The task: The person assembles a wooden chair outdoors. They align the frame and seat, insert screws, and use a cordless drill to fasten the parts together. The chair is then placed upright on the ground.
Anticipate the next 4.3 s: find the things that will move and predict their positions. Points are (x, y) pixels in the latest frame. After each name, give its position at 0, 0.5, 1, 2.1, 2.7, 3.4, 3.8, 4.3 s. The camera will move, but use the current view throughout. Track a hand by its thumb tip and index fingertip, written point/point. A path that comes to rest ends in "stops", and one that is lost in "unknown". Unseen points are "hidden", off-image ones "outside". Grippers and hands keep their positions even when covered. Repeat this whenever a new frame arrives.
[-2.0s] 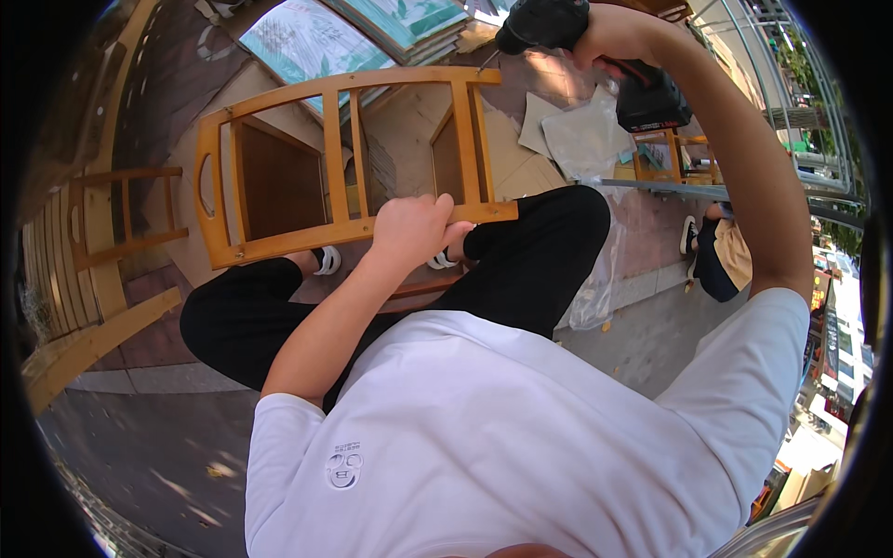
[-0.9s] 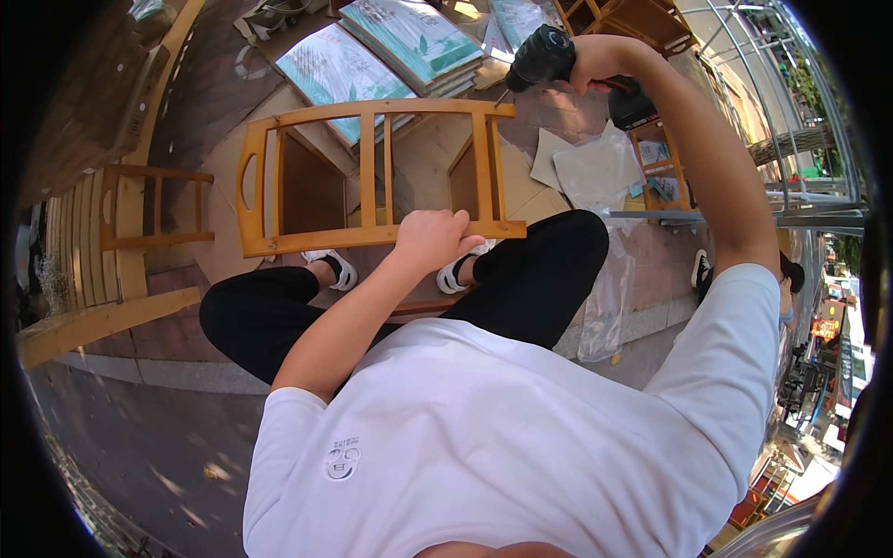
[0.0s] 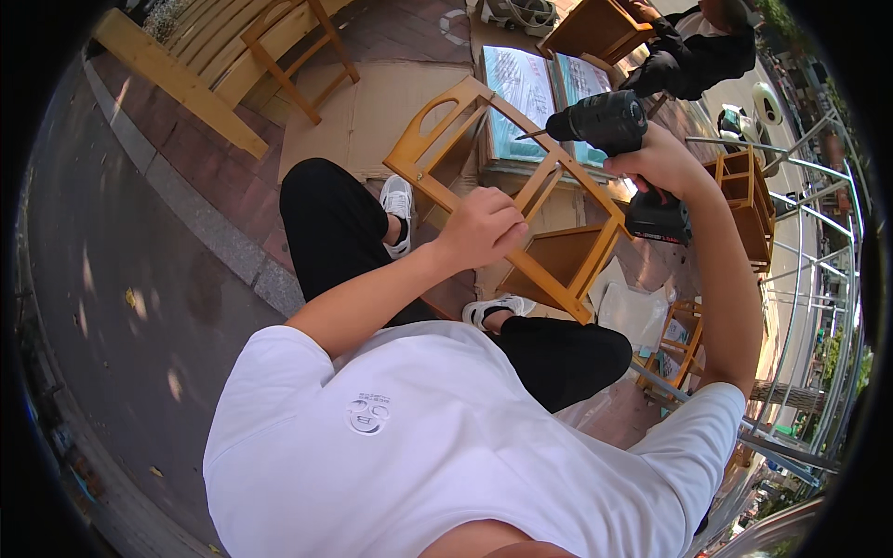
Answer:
black cordless drill: (610, 126) (499, 134) (490, 132) (475, 148) (476, 153) (474, 157) (476, 149) (571, 48)
wooden frame assembly with three panels: (509, 202) (515, 212) (519, 213) (518, 218) (516, 217) (517, 222) (519, 219) (518, 209)
left hand: (522, 229)/(516, 224) (412, 173)/(437, 185) (430, 175)/(435, 183) (429, 180)/(435, 185) (430, 185)/(437, 183) (429, 188)/(443, 189) (431, 185)/(442, 187) (427, 190)/(436, 197)
right hand: (612, 165)/(619, 161) (515, 176)/(525, 163) (506, 176)/(520, 161) (514, 161)/(509, 146) (511, 161)/(503, 147) (518, 155)/(495, 142) (510, 132)/(473, 120) (581, 91)/(589, 87)

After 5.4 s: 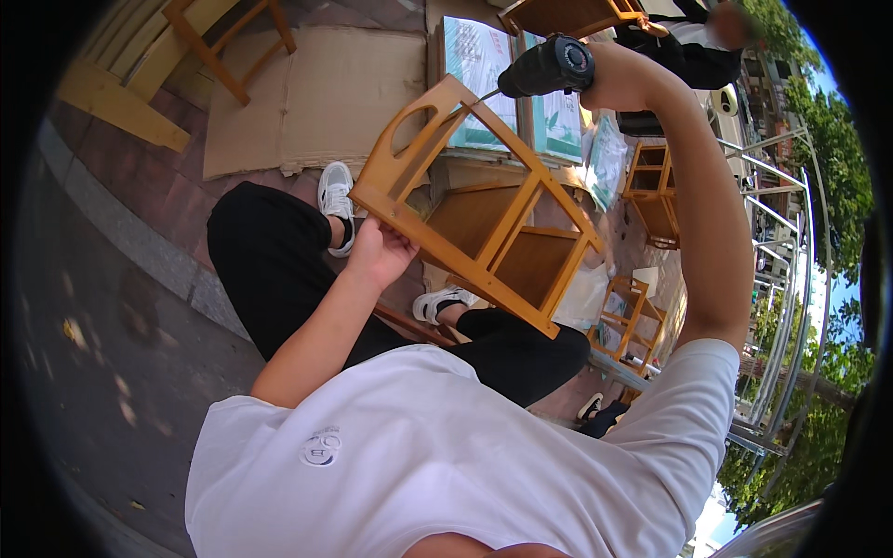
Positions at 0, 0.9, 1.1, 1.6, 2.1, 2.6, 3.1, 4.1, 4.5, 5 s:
black cordless drill: (553, 70) (561, 71) (559, 69) (631, 41) (624, 425) (487, 411) (479, 401) (501, 405) stops
wooden frame assembly with three panels: (479, 213) (477, 213) (477, 213) (475, 209) (469, 205) (469, 205) (469, 205) (475, 254) (545, 144) (495, 203)
left hand: (383, 203)/(398, 209) (380, 204)/(397, 207) (381, 203)/(397, 206) (378, 201)/(395, 207) (371, 225)/(381, 241) (419, 277)/(417, 288) (359, 187)/(345, 203) (575, 300)/(525, 314) (451, 407)/(459, 399) (347, 171)/(345, 166)
right hand: (584, 93)/(580, 78) (586, 112)/(584, 102) (580, 111)/(575, 102) (637, 93)/(635, 75) (613, 420)/(624, 410) (487, 399)/(485, 402) (477, 387)/(472, 393) (578, 260)/(555, 252) (596, 193)/(591, 183) (554, 271)/(557, 266)

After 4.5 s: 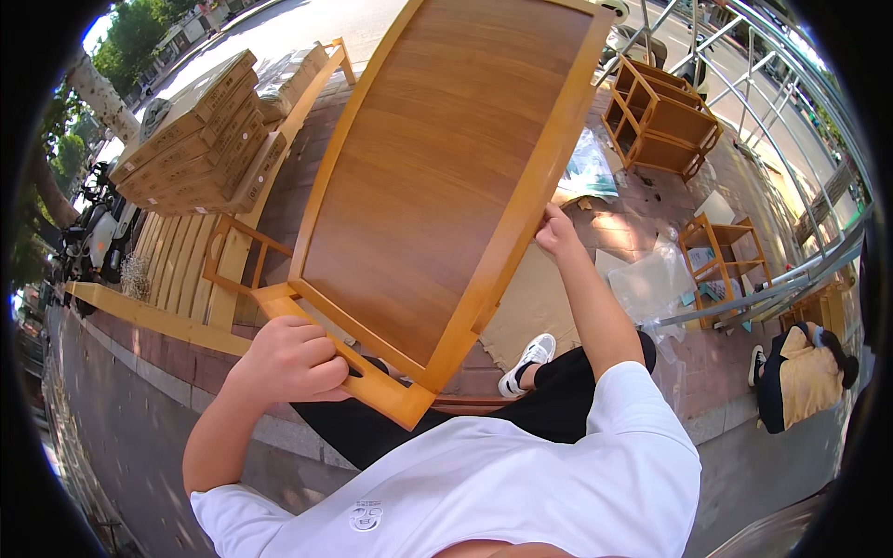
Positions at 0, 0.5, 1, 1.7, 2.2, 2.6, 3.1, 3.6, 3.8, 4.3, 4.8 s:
wooden frame assembly with three panels: (440, 209) (505, 269) (497, 294) (486, 299) (465, 284) stops
wooden side frame with handle slot: (248, 257) (248, 257) (248, 257) (259, 254) (275, 250) (281, 258) (258, 256) (194, 321) (206, 318) (224, 293) (211, 315)
left hand: (349, 385)/(331, 369) (389, 316)/(388, 314) (394, 331)/(398, 323) (217, 254)/(201, 251) (241, 239)/(234, 224) (251, 209)/(250, 224) (179, 221)/(182, 259) (118, 284)/(127, 325) (126, 286)/(133, 327) (129, 276)/(134, 308) (131, 283)/(137, 319)
right hand: (542, 197)/(535, 194) (576, 282)/(582, 276) (561, 300)/(566, 301) (551, 321)/(565, 321) (551, 346)/(554, 345) (705, 331)/(704, 325) (570, 369)/(570, 371) (569, 350)/(573, 351) (563, 348)/(562, 350) stops

